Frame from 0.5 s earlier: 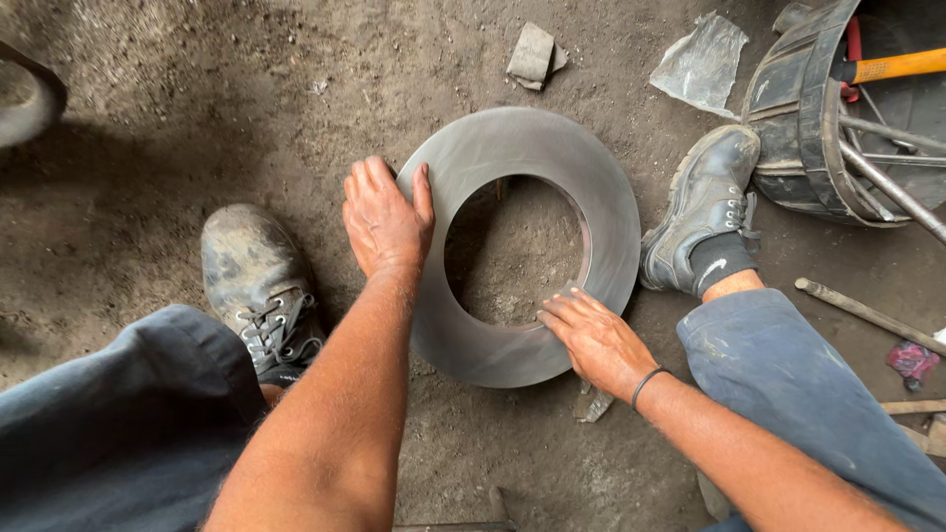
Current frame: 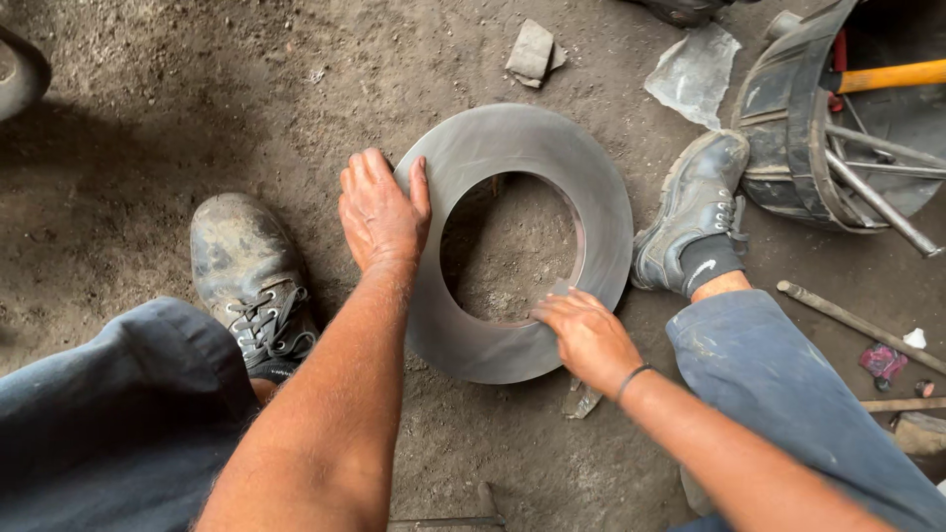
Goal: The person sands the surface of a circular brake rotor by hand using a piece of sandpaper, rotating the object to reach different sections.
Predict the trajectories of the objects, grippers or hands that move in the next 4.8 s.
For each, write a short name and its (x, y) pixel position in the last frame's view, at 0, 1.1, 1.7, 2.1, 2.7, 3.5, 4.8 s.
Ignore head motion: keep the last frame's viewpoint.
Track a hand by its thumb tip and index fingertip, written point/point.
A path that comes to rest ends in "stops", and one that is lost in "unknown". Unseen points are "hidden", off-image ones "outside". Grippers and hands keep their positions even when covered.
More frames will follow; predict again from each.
small gray piece of sandpaper: (557, 293) (588, 233) (594, 212) (480, 322) (457, 289) (537, 323) (467, 227)
right hand: (557, 328)/(531, 309) (601, 267)/(573, 248) (607, 250)/(583, 233) (482, 336)/(480, 315) (453, 315)/(456, 290) (549, 342)/(529, 321) (457, 232)/(460, 212)

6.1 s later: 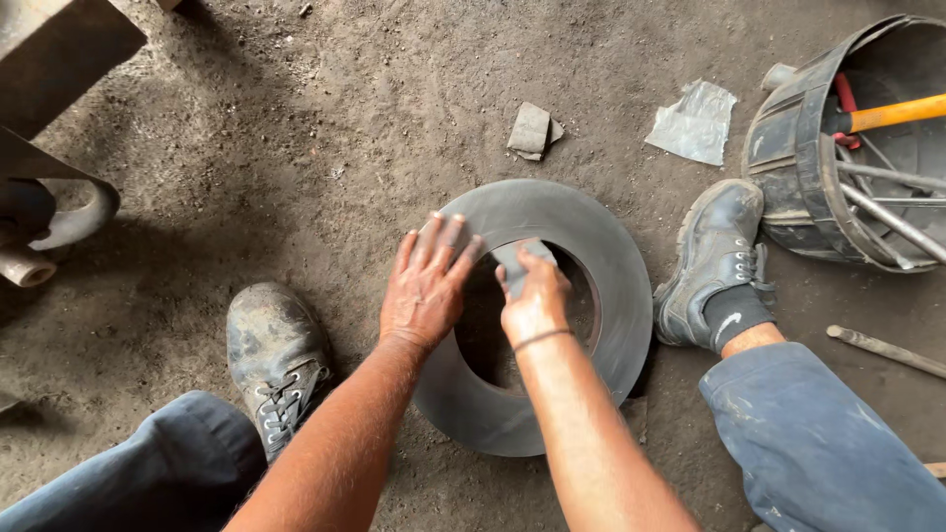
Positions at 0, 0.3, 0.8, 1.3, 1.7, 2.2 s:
small gray piece of sandpaper: (522, 260) (523, 262) (503, 270) (509, 267) hidden hidden
left hand: (453, 280)/(476, 238) (449, 282)/(479, 241) (454, 280)/(475, 242) (458, 278)/(478, 240) (480, 281)/(476, 245) (484, 284)/(480, 245)
right hand: (513, 260)/(517, 254) (514, 263)/(519, 252) (492, 277)/(494, 265) (500, 272)/(502, 260) (595, 374)/(583, 370) (620, 335)/(600, 325)

